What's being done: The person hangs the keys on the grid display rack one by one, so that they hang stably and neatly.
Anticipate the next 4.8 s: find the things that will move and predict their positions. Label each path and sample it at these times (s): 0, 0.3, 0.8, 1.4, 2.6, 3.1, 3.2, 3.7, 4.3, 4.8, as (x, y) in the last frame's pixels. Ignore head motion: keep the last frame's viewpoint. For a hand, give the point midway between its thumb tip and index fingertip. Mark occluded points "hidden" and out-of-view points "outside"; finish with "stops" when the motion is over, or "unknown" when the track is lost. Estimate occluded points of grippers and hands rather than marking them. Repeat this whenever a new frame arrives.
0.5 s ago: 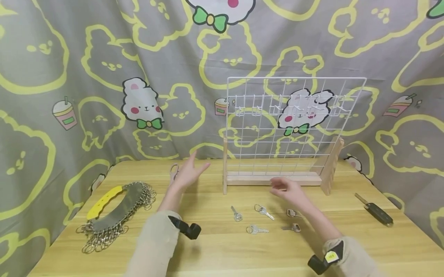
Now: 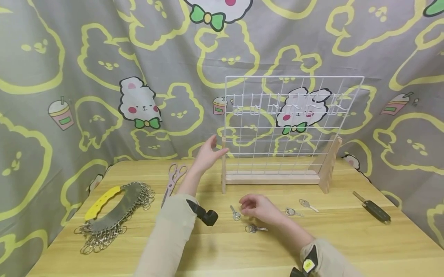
silver key with ring: (235, 214) (235, 214) (235, 213) (246, 202) (260, 141) (241, 126) (240, 124) (242, 121) (241, 120) (238, 117)
right hand: (241, 210) (238, 214) (238, 217) (246, 202) (259, 134) (244, 119) (242, 115) (242, 109) (242, 109) (241, 115)

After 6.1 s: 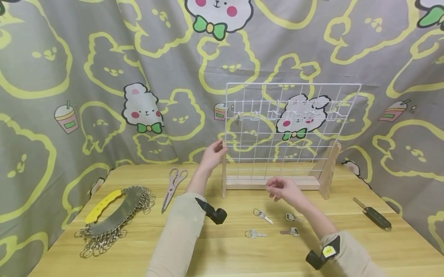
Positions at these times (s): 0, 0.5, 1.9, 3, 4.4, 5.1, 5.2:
silver key with ring: (262, 215) (262, 215) (261, 218) (272, 179) (265, 135) (261, 125) (260, 126)
right hand: (268, 189) (258, 207) (259, 213) (273, 171) (265, 125) (263, 115) (263, 115)

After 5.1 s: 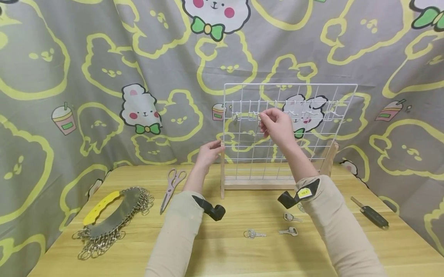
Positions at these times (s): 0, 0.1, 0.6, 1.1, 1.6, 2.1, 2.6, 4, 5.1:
silver key with ring: (255, 234) (255, 234) (255, 234) (255, 234) (255, 234) (255, 234) (253, 233) (259, 237) (263, 199)
right hand: (260, 115) (260, 115) (259, 121) (258, 143) (257, 189) (252, 219) (246, 234) (252, 233) (266, 194)

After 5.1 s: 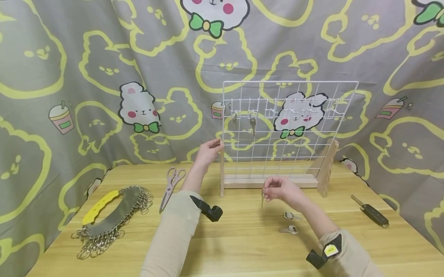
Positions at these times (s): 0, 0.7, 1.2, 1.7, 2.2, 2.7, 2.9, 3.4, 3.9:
silver key with ring: (263, 198) (279, 153) (278, 136) (272, 129) (272, 127) stops
right hand: (265, 193) (280, 144) (281, 125) (279, 115) (278, 113) (278, 116) (278, 118) (286, 136) (299, 168)

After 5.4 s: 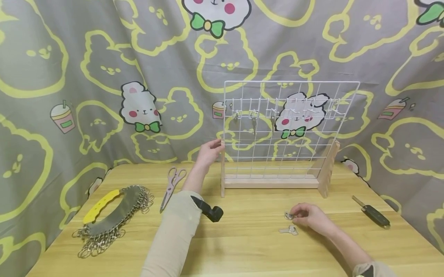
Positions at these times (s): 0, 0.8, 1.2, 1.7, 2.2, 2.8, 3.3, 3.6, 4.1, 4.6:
silver key with ring: (290, 216) (291, 215) (297, 215) (301, 199) (305, 174) (310, 149) (306, 134) (301, 127) (296, 124) (292, 124)
right hand: (293, 219) (295, 213) (300, 207) (305, 190) (312, 165) (313, 140) (307, 126) (303, 118) (301, 114) (300, 123)

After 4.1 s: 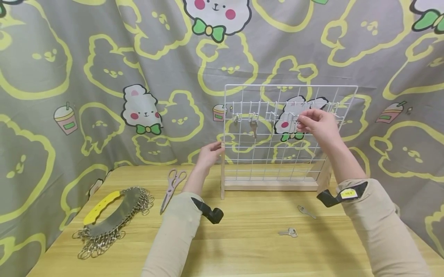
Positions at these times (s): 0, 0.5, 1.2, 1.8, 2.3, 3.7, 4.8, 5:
silver key with ring: (290, 232) (290, 232) (290, 232) (290, 232) (290, 232) (290, 228) (297, 220) (299, 214)
right hand: (300, 117) (299, 126) (302, 167) (299, 208) (293, 229) (294, 224) (301, 211) (303, 205)

